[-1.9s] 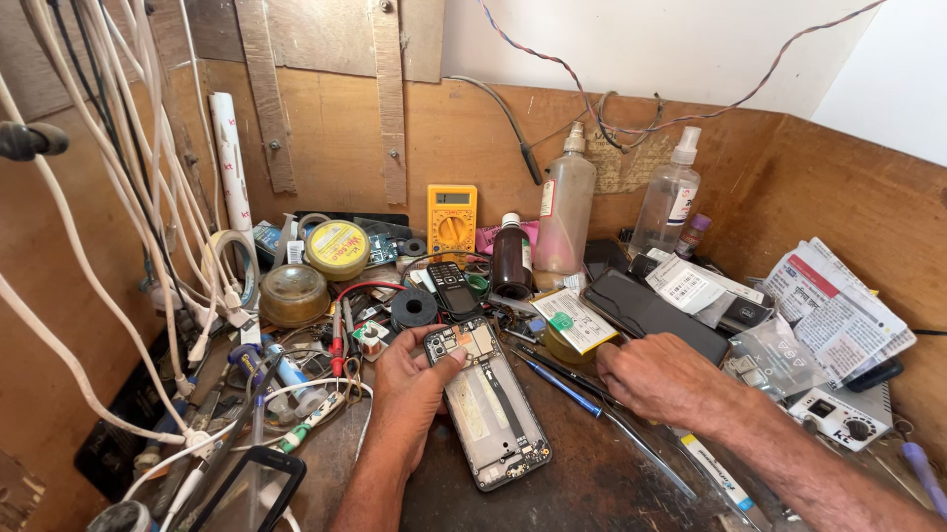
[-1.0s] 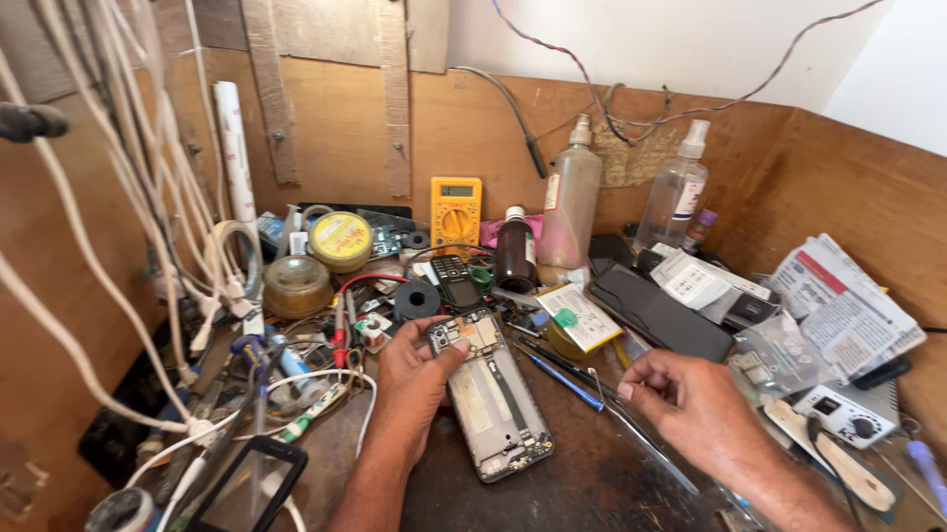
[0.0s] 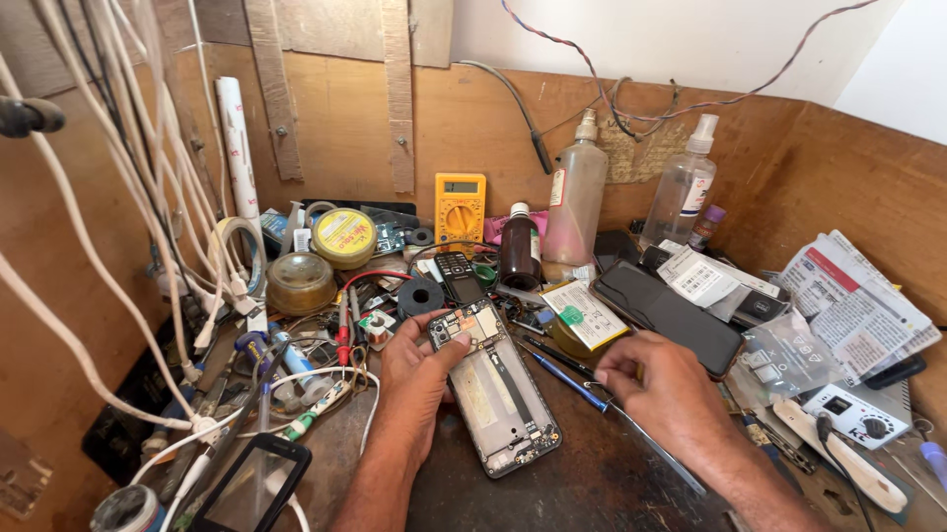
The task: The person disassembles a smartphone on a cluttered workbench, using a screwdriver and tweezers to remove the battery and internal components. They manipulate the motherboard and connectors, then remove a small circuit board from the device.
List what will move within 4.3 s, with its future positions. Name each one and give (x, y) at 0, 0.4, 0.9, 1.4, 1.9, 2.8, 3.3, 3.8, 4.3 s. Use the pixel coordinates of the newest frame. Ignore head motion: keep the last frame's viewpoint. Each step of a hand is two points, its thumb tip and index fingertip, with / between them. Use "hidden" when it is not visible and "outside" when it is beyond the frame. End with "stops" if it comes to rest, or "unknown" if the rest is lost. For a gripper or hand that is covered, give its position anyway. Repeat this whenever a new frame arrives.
opened smartphone chassis: (497, 390) (496, 390) (478, 386) (484, 393) (499, 395) stops
phone motherboard: (469, 327) (469, 327) (448, 323) (457, 329) (466, 331) (455, 337) stops
silver tweezers: (661, 452) (644, 456) (640, 466) stops
bent wire ejector pin: hidden (611, 393) (615, 400) (598, 384) (620, 359) (486, 303) (483, 307) (477, 305) (472, 304)
right hand: (599, 376)/(610, 375) (606, 384)/(622, 389) (606, 376)/(619, 378) (608, 396)/(628, 398) (629, 362)/(638, 357) (513, 298)/(507, 292) (514, 309)/(507, 305) (505, 313)/(502, 307) (500, 315)/(501, 308)

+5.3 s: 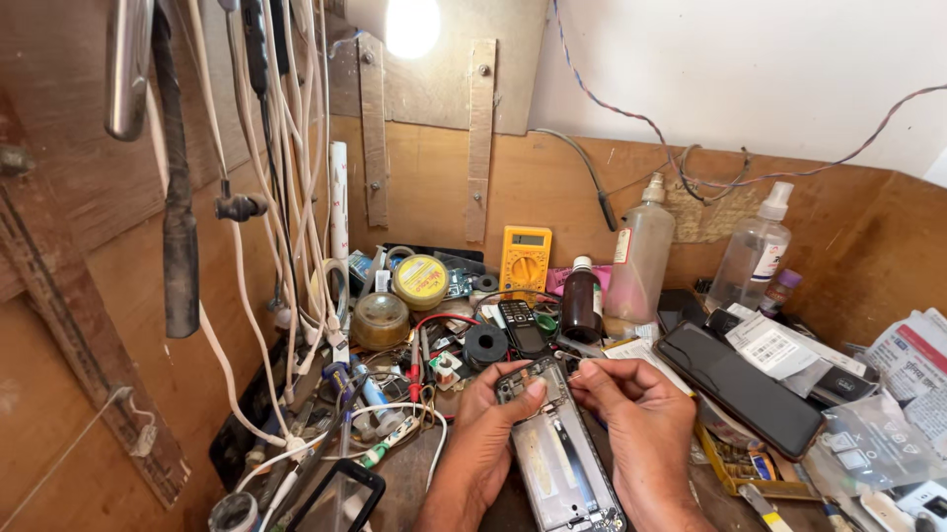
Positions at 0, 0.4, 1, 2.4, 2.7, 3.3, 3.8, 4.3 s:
opened smartphone chassis: (556, 451) (558, 456) (555, 460) (554, 476) (552, 480) (556, 468) stops
phone motherboard: (534, 384) (536, 387) (538, 394) (542, 404) (542, 408) (541, 399) (537, 402) (532, 396)
blue precision screwdriver: (615, 429) (615, 429) (615, 429) (615, 429) (615, 429) (615, 429) (625, 442) (641, 438)
bent wire ejector pin: (567, 356) (608, 441) (615, 476) stops
left hand: (540, 388)/(532, 367) (545, 387)/(534, 367) (546, 392)/(532, 372) (551, 407)/(537, 383) (554, 409)/(540, 385) (549, 400)/(536, 378) (550, 402)/(536, 381) (536, 388)/(527, 372)
right hand: (587, 369)/(587, 366) (632, 429)/(631, 438) (577, 384)/(582, 392) (578, 408)/(582, 422) (573, 412)/(587, 422) (614, 406)/(628, 420) (640, 439)/(651, 447) (666, 437)/(672, 451)

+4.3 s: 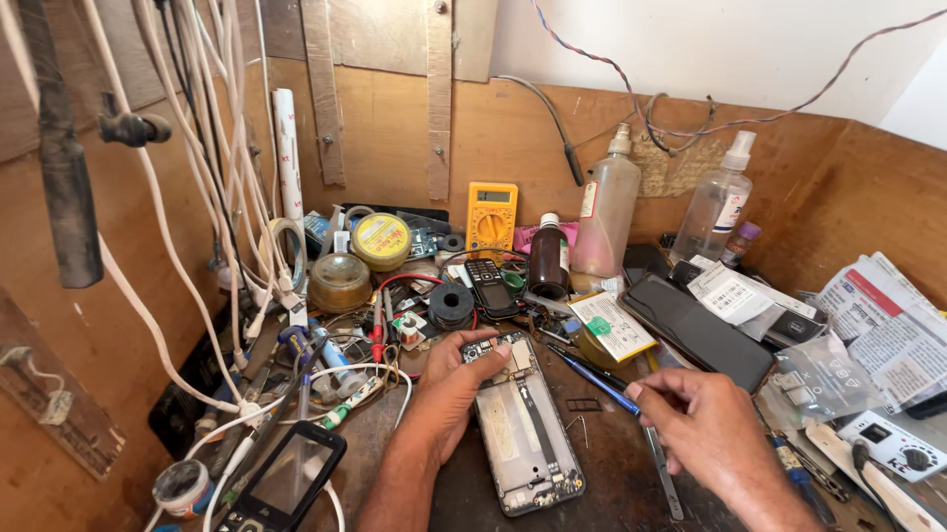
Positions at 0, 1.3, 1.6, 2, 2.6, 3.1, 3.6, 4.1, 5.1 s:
opened smartphone chassis: (521, 424) (529, 420) (535, 419) (532, 417) (532, 416) (528, 416) (513, 414) (450, 346) (460, 294)
phone motherboard: (502, 356) (509, 359) (508, 358) (507, 344) (527, 319) (560, 326) (566, 353) (557, 370) (552, 369)
left hand: (505, 348)/(497, 334) (462, 323)/(505, 331) (474, 334)/(509, 332) (499, 345)/(515, 338) (495, 352)/(494, 339) (494, 350)/(507, 343) (484, 353)/(485, 337) (425, 294)/(417, 267) (459, 302)/(455, 267)
right hand: (631, 390)/(637, 402) (507, 390)/(515, 345) (510, 381)/(518, 345) (524, 357)/(525, 335) (544, 323)/(545, 309) (585, 322)/(570, 326) (595, 359)/(581, 356) (584, 367)/(569, 362) (580, 371)/(565, 361)

